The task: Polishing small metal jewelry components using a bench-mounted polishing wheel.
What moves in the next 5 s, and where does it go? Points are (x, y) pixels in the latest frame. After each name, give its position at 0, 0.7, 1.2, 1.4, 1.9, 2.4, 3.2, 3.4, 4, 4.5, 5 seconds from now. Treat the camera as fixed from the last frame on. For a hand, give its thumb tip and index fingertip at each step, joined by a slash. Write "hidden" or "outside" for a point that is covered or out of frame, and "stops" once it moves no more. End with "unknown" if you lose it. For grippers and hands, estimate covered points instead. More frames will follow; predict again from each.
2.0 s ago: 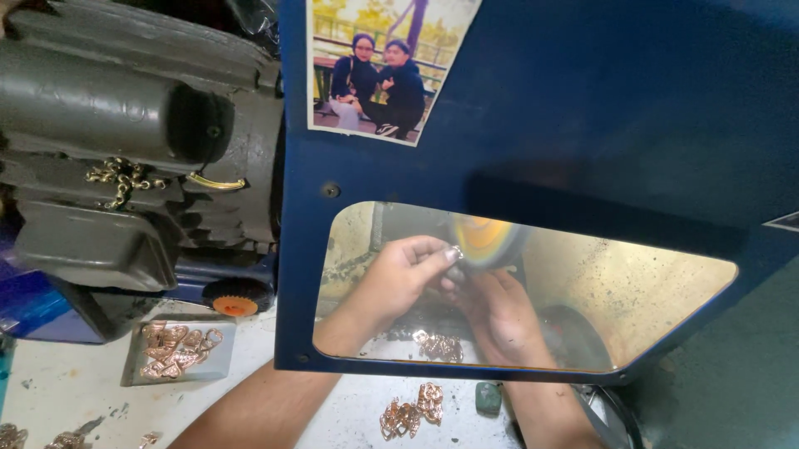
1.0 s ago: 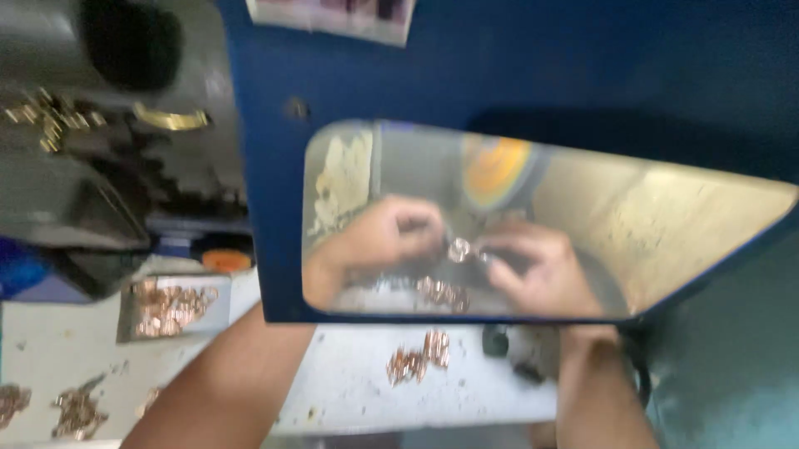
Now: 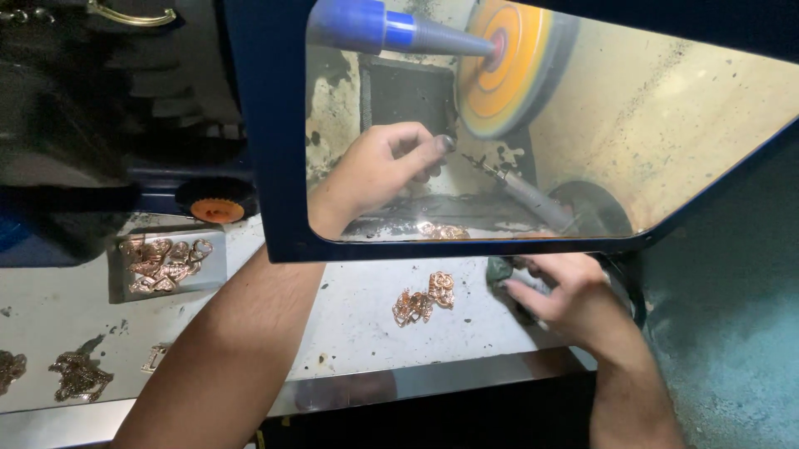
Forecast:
green polishing compound block: (499, 271) (511, 168) (481, 296) (486, 301) stops
small rose-gold jewelry piece: hidden hidden hidden (443, 282) (461, 163) (459, 168) (457, 173) (453, 169) (466, 147) (471, 148) (477, 156)
left hand: (450, 137)/(441, 163) (463, 163)/(467, 156) (452, 160)/(454, 157) (454, 157)/(458, 151) (452, 163)/(460, 142) (450, 163)/(460, 145) (452, 160)/(464, 153) (454, 158)/(469, 150) (463, 139)/(461, 131) (473, 144)/(472, 133) (473, 160)/(471, 147)
right hand: (509, 283)/(515, 257) (500, 184)/(509, 165) (453, 291)/(447, 268) (447, 283)/(454, 270) (459, 160)/(463, 159) (455, 177)/(461, 143) (456, 181)/(464, 152) (444, 176)/(446, 170) (469, 141)/(463, 127) (472, 151)/(491, 161) (468, 167)/(478, 166)

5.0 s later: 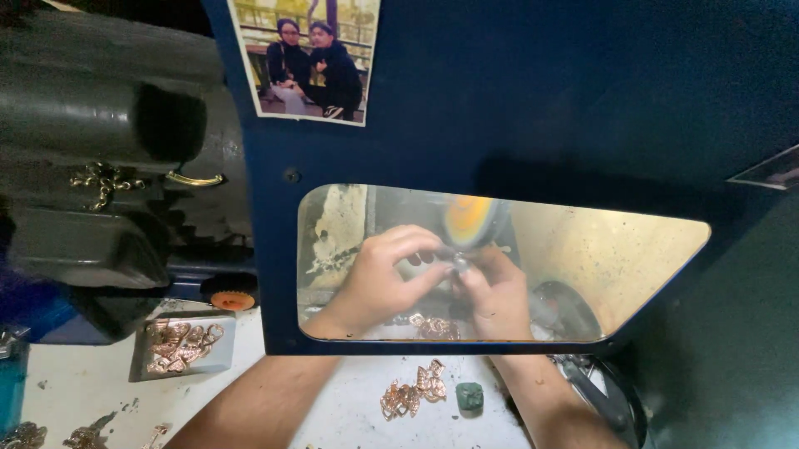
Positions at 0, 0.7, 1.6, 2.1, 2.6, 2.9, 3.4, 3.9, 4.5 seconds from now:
small rose-gold jewelry piece: (457, 259) (446, 260) (449, 247) (452, 262) (448, 261) (445, 254) (447, 244) (451, 253) (446, 242)
left hand: (450, 265)/(448, 254) (442, 258)/(449, 249) (448, 245)/(446, 241) (447, 268)/(452, 248) (443, 260)/(448, 246) (439, 250)/(441, 236) (441, 242)/(443, 230) (445, 255)/(445, 244) (451, 245)/(447, 237)
right hand: (452, 266)/(462, 265) (444, 263)/(436, 250) (455, 256)/(454, 252) (443, 269)/(447, 261) (443, 268)/(441, 265) (442, 267)/(442, 259) (451, 253)/(455, 257) (453, 270)/(449, 263) (452, 250)/(449, 249)

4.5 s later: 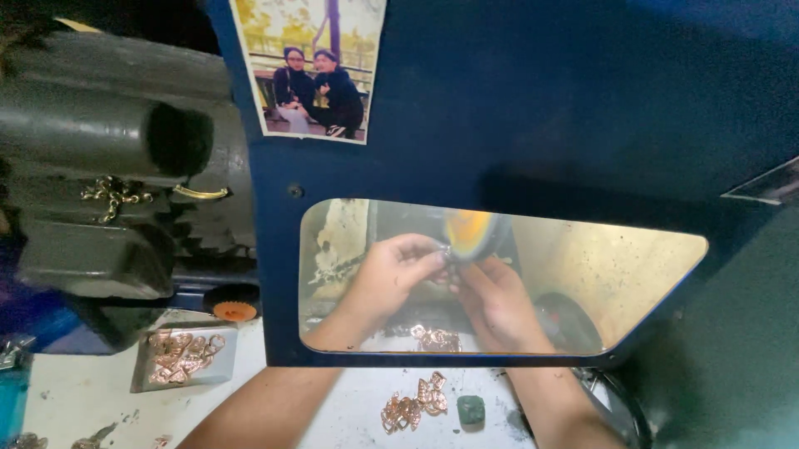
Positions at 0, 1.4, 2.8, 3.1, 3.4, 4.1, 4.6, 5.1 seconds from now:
small rose-gold jewelry piece: (447, 253) (452, 265) (456, 267) (450, 260) (451, 277) (454, 263) (448, 254) (456, 266)
left hand: (451, 256)/(448, 248) (459, 271)/(454, 260) (452, 276)/(455, 273) (447, 272)/(449, 269) (447, 276)/(448, 265) (449, 263)/(450, 253) (453, 258)/(454, 251) (453, 269)/(455, 260)
right hand: (453, 261)/(450, 260) (463, 268)/(466, 272) (450, 272)/(459, 280) (454, 269)/(458, 275) (447, 286)/(451, 275) (454, 273)/(459, 274) (448, 262)/(447, 267) (457, 283)/(457, 277)

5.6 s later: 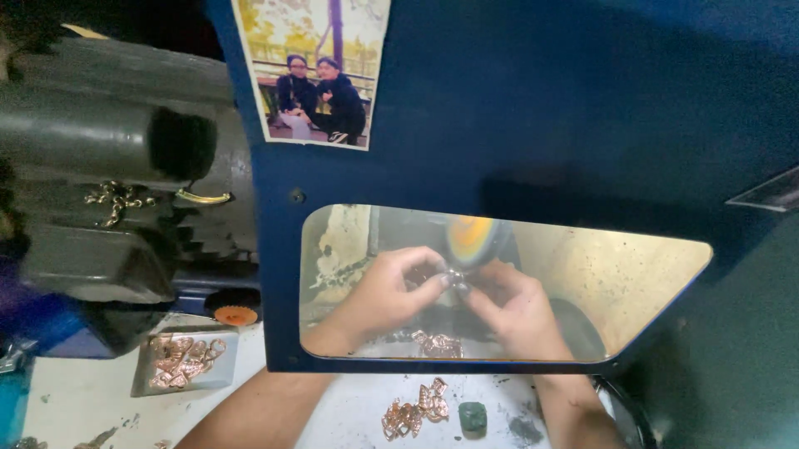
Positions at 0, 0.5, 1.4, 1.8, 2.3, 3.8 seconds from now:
small rose-gold jewelry piece: (454, 278) (446, 256) (451, 262) (454, 266) (458, 268) (454, 290)
left hand: (447, 279)/(451, 273) (451, 266)/(453, 258) (451, 265)/(451, 256) (462, 264)/(464, 267) (459, 267)/(461, 271) (443, 291)/(439, 294)
right hand: (454, 288)/(458, 278) (456, 269)/(455, 266) (457, 267)/(457, 272) (457, 265)/(458, 272) (461, 269)/(465, 278) (470, 290)/(455, 286)

